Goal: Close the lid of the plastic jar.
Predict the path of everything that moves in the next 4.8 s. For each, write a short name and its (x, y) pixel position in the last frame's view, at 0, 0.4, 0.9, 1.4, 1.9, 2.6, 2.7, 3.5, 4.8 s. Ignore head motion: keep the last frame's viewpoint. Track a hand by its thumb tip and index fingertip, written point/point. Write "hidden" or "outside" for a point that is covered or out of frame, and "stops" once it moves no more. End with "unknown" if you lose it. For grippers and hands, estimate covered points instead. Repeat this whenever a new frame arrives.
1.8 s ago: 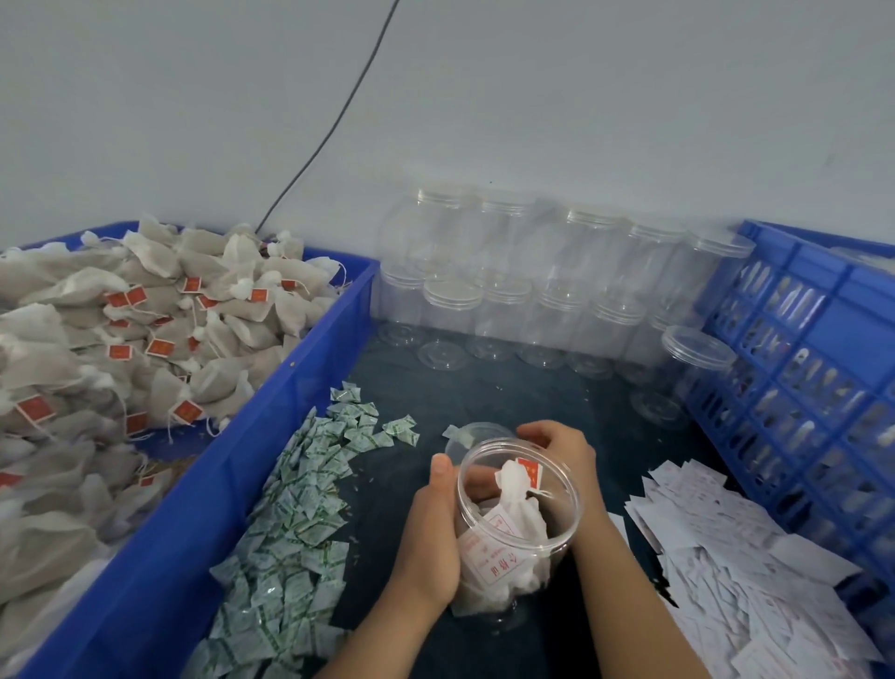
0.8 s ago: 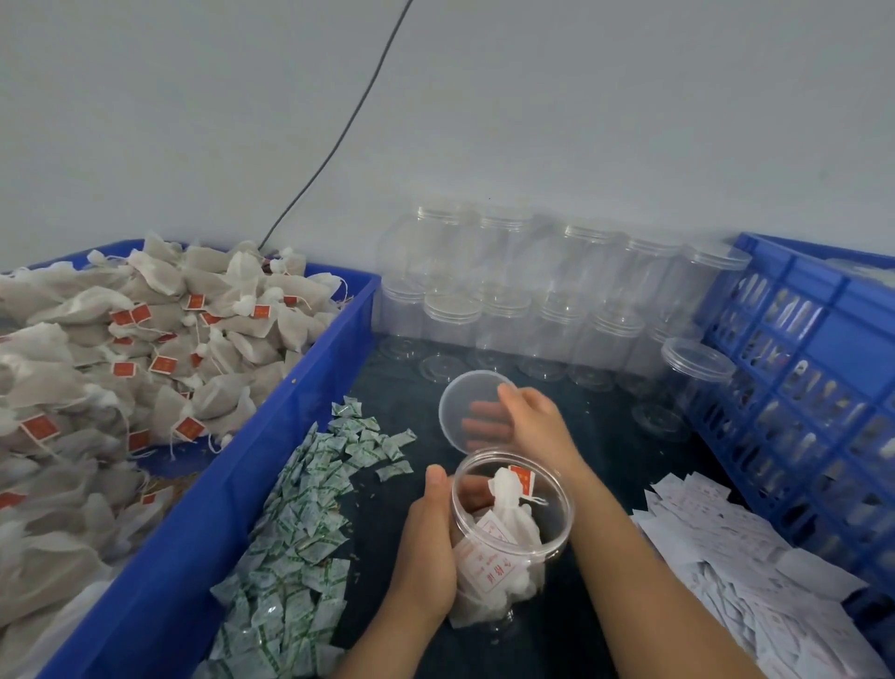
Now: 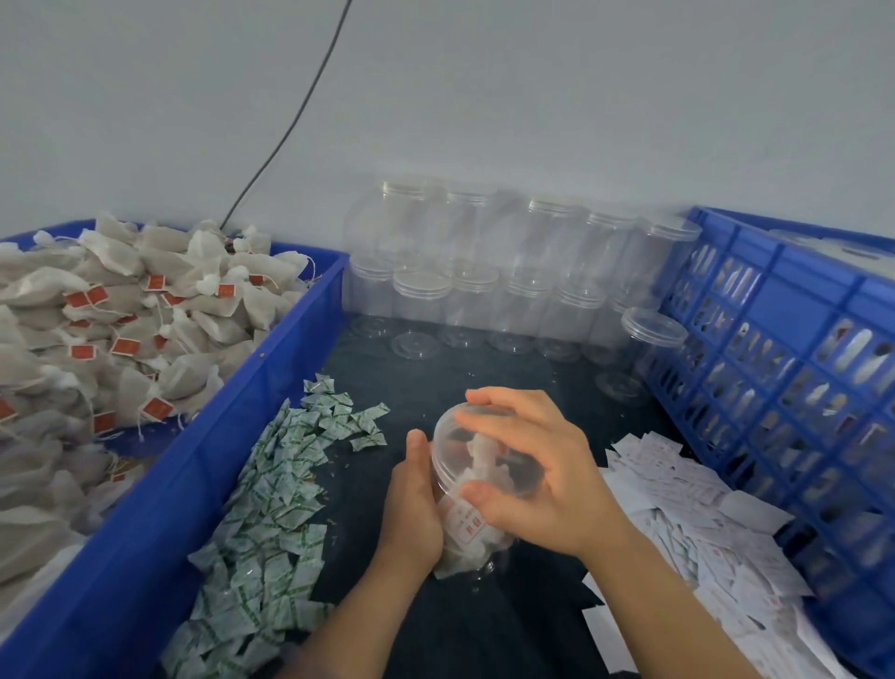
round clear plastic lid: (487, 449) (500, 449) (498, 453) (500, 448) (498, 448) (500, 449) (500, 449) (500, 446) (521, 449)
left hand: (429, 420)/(483, 445) (426, 422)/(483, 439) (429, 413)/(485, 433) (428, 410)/(495, 429) (432, 422)/(480, 440) (428, 423)/(488, 447) (427, 422)/(485, 442) (425, 423)/(481, 447) (438, 420)/(508, 445)
right hand: (458, 476)/(453, 412) (464, 469)/(458, 419) (452, 482)/(442, 408) (444, 491)/(427, 409) (438, 488)/(427, 410) (431, 482)/(435, 411) (431, 482)/(433, 409) (425, 475)/(438, 410) (474, 535)/(481, 404)

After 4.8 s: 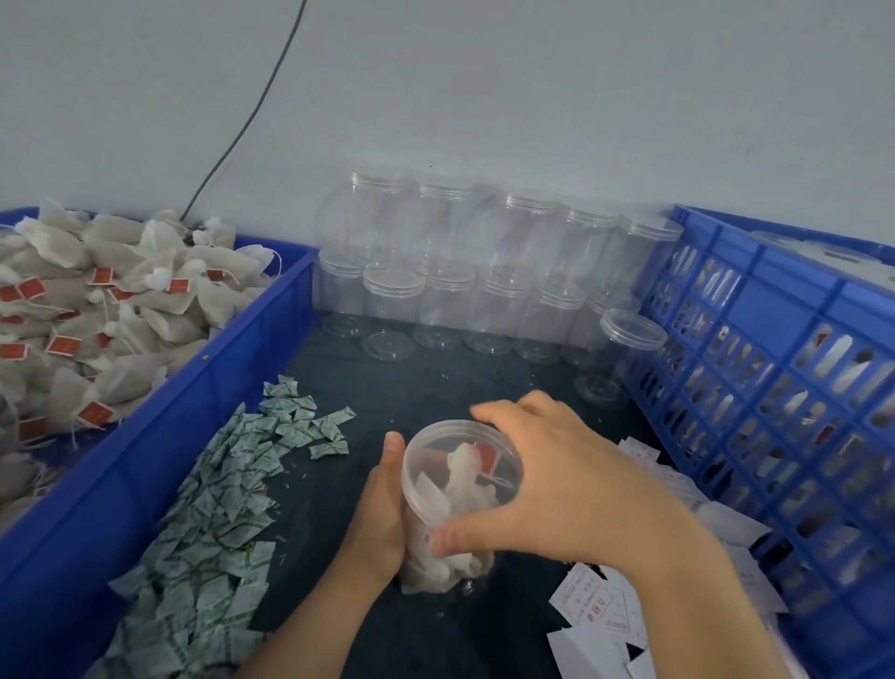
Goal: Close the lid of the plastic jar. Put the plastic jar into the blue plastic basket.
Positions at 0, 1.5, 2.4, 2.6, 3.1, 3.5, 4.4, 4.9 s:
clear plastic jar with tea bags and label: (454, 518) (458, 506) (458, 501) (460, 502) (460, 504) (456, 502) (834, 385) outside
round clear plastic lid: (463, 472) (464, 455) (466, 454) (466, 453) (467, 453) (464, 451) (856, 283) outside
left hand: (396, 429)/(473, 455) (492, 537)/(467, 445) (488, 542)/(475, 456) (490, 522)/(496, 467) (486, 542)/(473, 431) (499, 514)/(493, 466) (855, 432)/outside outside
right hand: (421, 562)/(441, 413) (398, 483)/(403, 414) (393, 492)/(410, 403) (397, 465)/(410, 401) (404, 496)/(426, 411) (395, 472)/(435, 414) (845, 358)/(825, 207) outside

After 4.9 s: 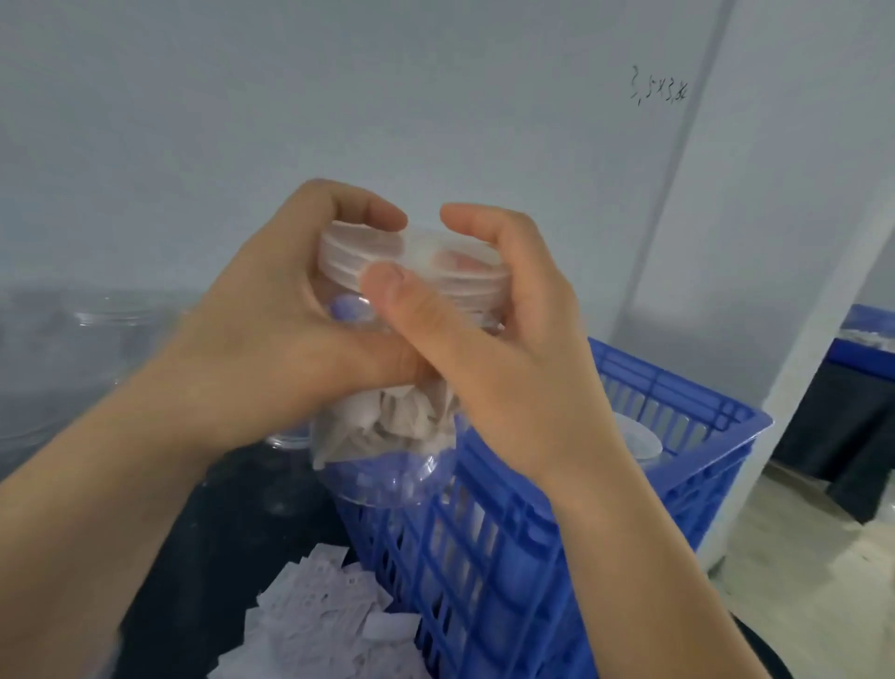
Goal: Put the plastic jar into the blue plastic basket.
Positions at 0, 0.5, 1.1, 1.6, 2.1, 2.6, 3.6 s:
clear plastic jar with tea bags and label: (399, 367) (546, 291) (589, 327) (590, 379) (585, 400) (662, 433) (676, 429)
round clear plastic lid: (415, 259) (562, 223) (600, 284) (592, 341) (584, 378) (666, 410) (677, 403)
left hand: (436, 382)/(420, 227) (591, 266)/(562, 213) (598, 330)/(557, 287) (578, 381)/(546, 348) (576, 387)/(547, 350) (578, 390)/(551, 355) (610, 433)/(593, 430)
right hand: (378, 284)/(424, 209) (539, 206)/(564, 200) (578, 265)/(612, 259) (565, 331)/(589, 335) (561, 394)/(575, 369) (656, 443)/(651, 423) (650, 434)/(651, 404)

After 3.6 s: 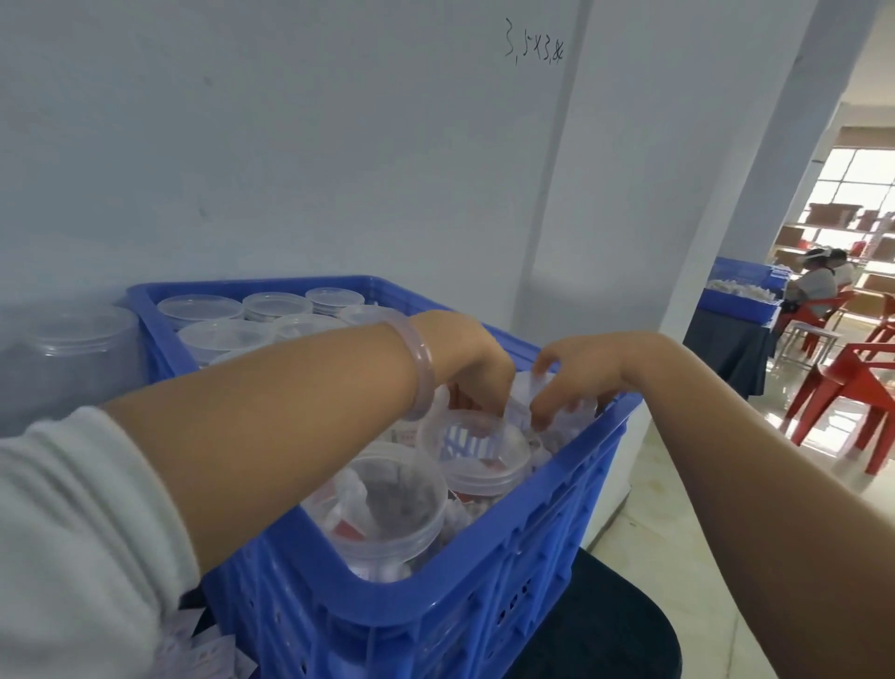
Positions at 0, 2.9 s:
left hand: (490, 430)/(474, 428) (423, 399)/(433, 393)
right hand: (526, 430)/(532, 391) (482, 451)/(486, 460)

